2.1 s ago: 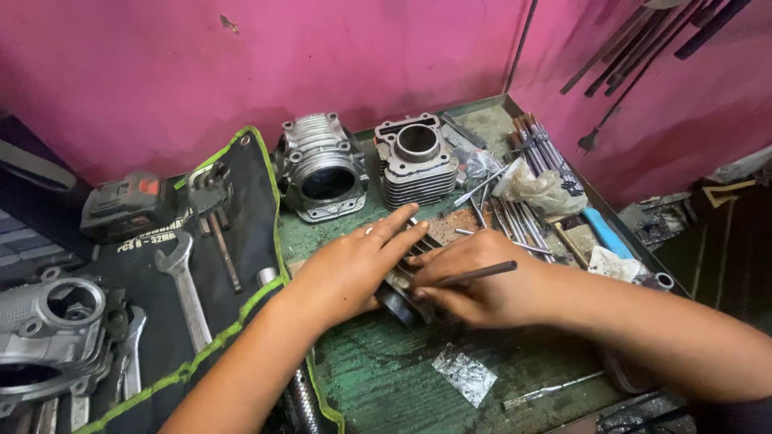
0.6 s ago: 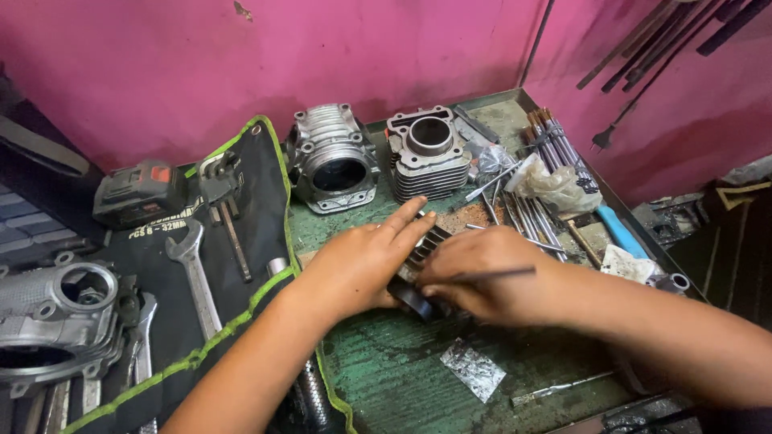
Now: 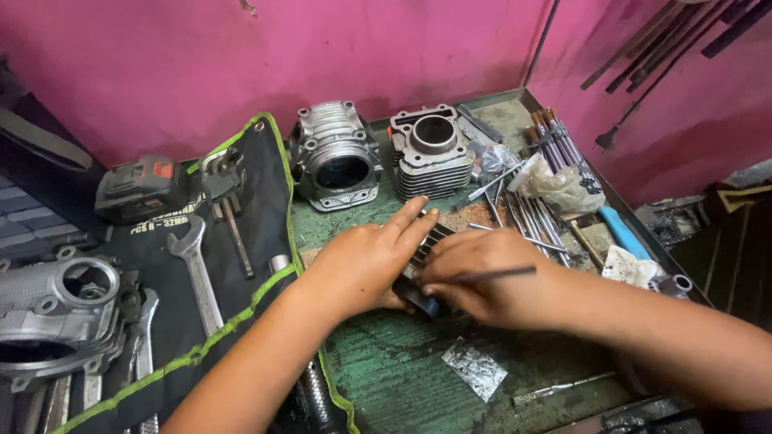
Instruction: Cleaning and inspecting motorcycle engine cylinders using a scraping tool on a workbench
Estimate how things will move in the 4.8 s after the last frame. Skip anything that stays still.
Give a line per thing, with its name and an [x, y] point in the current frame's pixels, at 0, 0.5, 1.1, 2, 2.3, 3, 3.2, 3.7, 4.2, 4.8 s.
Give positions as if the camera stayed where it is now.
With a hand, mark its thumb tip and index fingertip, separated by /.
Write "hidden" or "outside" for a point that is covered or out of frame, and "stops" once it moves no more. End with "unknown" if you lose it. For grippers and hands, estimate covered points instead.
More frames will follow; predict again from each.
thin brush with lilac handle: [479, 276] [483, 286] [484, 282] [476, 281] [478, 280] [494, 228] [490, 230] [489, 237] [489, 237] [503, 267]
left hand: [395, 307]/[431, 218] [396, 309]/[431, 218] [393, 308]/[439, 217] [396, 308]/[432, 215] [397, 310]/[432, 213] [401, 311]/[406, 261] [487, 380]/[494, 360] [436, 376]/[432, 386] [388, 267]/[390, 210] [391, 316]/[412, 214]
right hand: [422, 288]/[424, 290] [420, 290]/[416, 288] [426, 287]/[424, 289] [420, 278]/[416, 280] [422, 277]/[416, 279] [438, 254]/[438, 264] [437, 256]/[444, 269] [437, 262]/[430, 263] [433, 255]/[430, 264] [434, 287]/[434, 296]

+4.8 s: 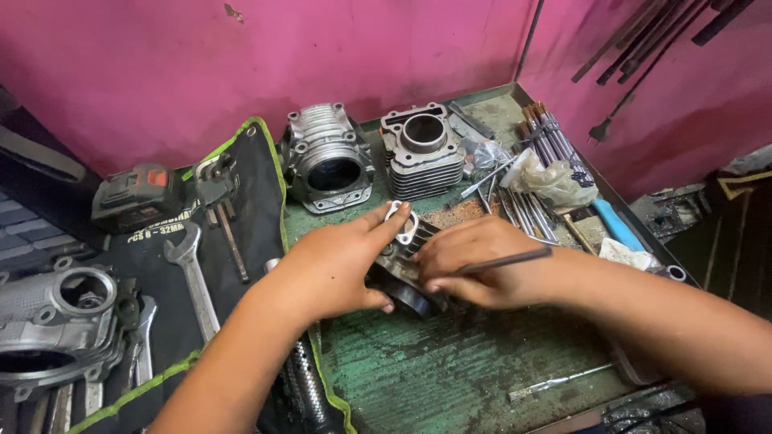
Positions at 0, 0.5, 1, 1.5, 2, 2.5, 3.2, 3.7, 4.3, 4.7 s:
dirty finned engine cylinder with green gasket: [408, 265] [406, 265] [408, 266] [408, 265] [407, 265] [408, 263] [429, 269] [435, 266] [415, 275] [396, 271]
thin brush with lilac handle: [490, 264] [480, 274] [455, 277] [464, 276] [488, 277] [483, 283] [499, 183] [517, 162] [513, 184] [501, 250]
left hand: [384, 316]/[401, 213] [382, 307]/[401, 210] [386, 308]/[401, 212] [387, 308]/[400, 211] [388, 309]/[400, 210] [390, 308]/[401, 210] [407, 325]/[407, 206] [412, 304]/[438, 222] [402, 308]/[395, 227] [382, 290]/[403, 224]
right hand: [422, 285]/[423, 294] [417, 292]/[431, 299] [429, 304]/[446, 301] [420, 299]/[439, 299] [422, 301]/[434, 299] [421, 303]/[426, 294] [453, 206]/[441, 218] [507, 147]/[470, 177] [465, 185]/[456, 197] [434, 253]/[432, 243]

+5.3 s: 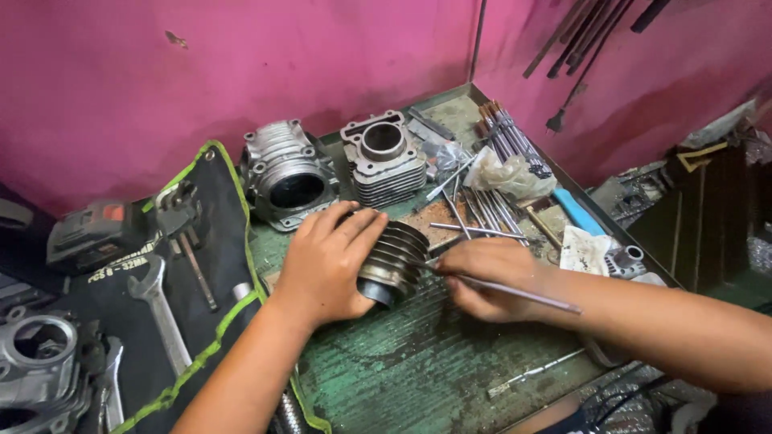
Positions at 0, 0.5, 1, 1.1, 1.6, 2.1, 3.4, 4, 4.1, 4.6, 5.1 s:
thin brush with lilac handle: [493, 286] [482, 294] [483, 309] [482, 312] [477, 304] [477, 308] [477, 318] [480, 315] [476, 314] [478, 299] [479, 299]
left hand: [367, 284]/[386, 217] [369, 285]/[384, 218] [371, 281]/[384, 217] [369, 280]/[383, 216] [373, 279]/[383, 218] [370, 280]/[384, 214] [369, 281]/[397, 230] stops
right hand: [442, 283]/[435, 275] [427, 280]/[421, 275] [435, 289]/[424, 278] [440, 295]/[431, 285] [436, 286]/[420, 273] [428, 287]/[416, 276] [433, 302]/[418, 283] [437, 298]/[422, 283] [440, 293]/[427, 288] [435, 290]/[421, 287] [438, 286]/[426, 288]

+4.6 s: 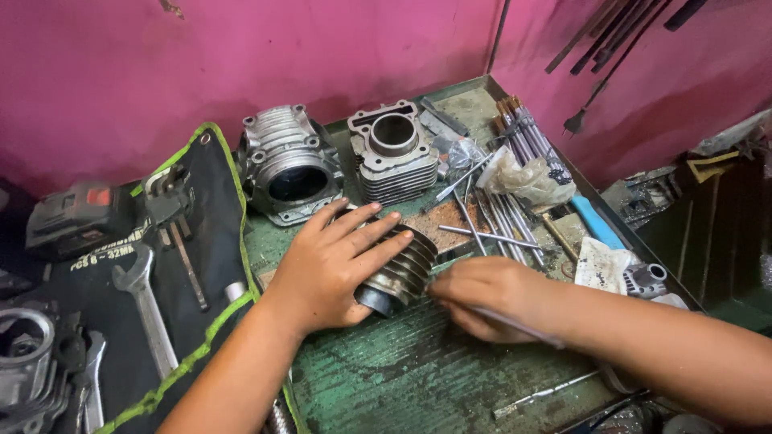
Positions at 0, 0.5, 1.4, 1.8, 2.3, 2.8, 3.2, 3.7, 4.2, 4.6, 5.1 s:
thin brush with lilac handle: [493, 316] [493, 315] [514, 320] [497, 325] [496, 328] [487, 329] [481, 329] [490, 352] [511, 337] [522, 361] [514, 330]
left hand: [377, 288]/[407, 236] [375, 287]/[407, 234] [373, 286]/[407, 233] [373, 288]/[407, 235] [375, 289]/[407, 235] [374, 287]/[398, 226] [371, 294]/[402, 229] [378, 293]/[408, 234] [387, 284]/[391, 219] [390, 280]/[387, 231] [378, 282]/[376, 237]
right hand: [446, 302]/[430, 297] [448, 298]/[435, 299] [454, 312]/[443, 310] [449, 312]/[436, 307] [445, 311]/[437, 312] [426, 310]/[422, 300] [420, 309]/[412, 296] [437, 321]/[425, 312] [459, 324]/[443, 302] [452, 353]/[420, 320] [461, 322]/[439, 292]

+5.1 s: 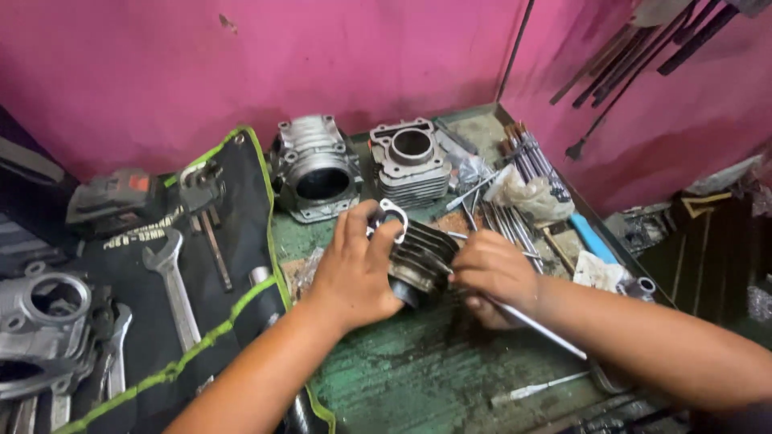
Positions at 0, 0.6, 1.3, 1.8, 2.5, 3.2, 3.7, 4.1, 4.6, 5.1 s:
dirty finned engine cylinder with green gasket: [416, 256] [412, 258] [398, 253] [402, 254] [385, 278] [389, 270] stops
thin brush with lilac handle: [516, 315] [494, 277] [482, 267] [511, 262] [510, 251] [481, 242] [484, 260] [480, 298] stops
left hand: [393, 275]/[395, 231] [392, 283]/[390, 226] [390, 290]/[361, 216] [364, 280]/[374, 202] [366, 265]/[400, 207] [416, 256]/[400, 233] [407, 256]/[405, 237] [404, 254]/[401, 236] [406, 254]/[399, 233] [412, 318]/[421, 249]
right hand: [470, 305]/[450, 281] [461, 265]/[440, 243] [447, 251]/[432, 225] [473, 250]/[451, 234] [467, 248]/[453, 251] [438, 259]/[444, 259] [443, 264]/[452, 273] [434, 292]/[454, 303] stops

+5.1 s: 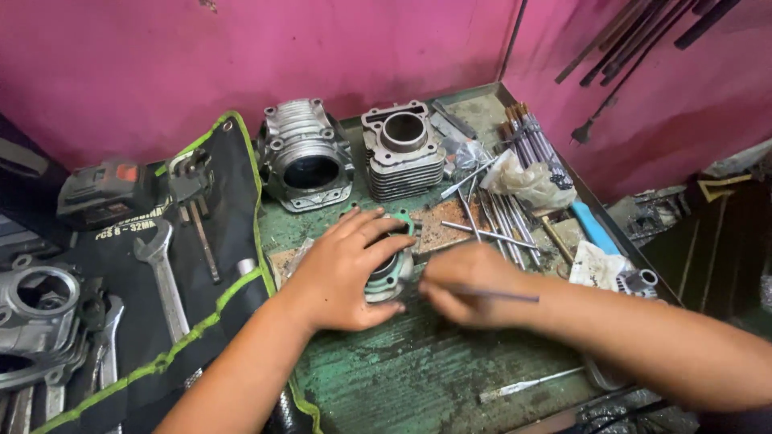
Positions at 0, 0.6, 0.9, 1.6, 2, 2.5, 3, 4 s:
thin brush with lilac handle: [473, 292] [471, 295] [473, 301] [472, 292] [472, 254] [473, 278] [476, 252] [477, 280]
left hand: [399, 312]/[408, 241] [404, 297]/[404, 233] stops
right hand: [425, 286]/[446, 300] [423, 292]/[440, 296] [421, 290]/[434, 288] [421, 291]/[434, 290] [427, 257]/[442, 262] [426, 278]/[440, 291] [430, 252]/[441, 257] [426, 281]/[447, 288]

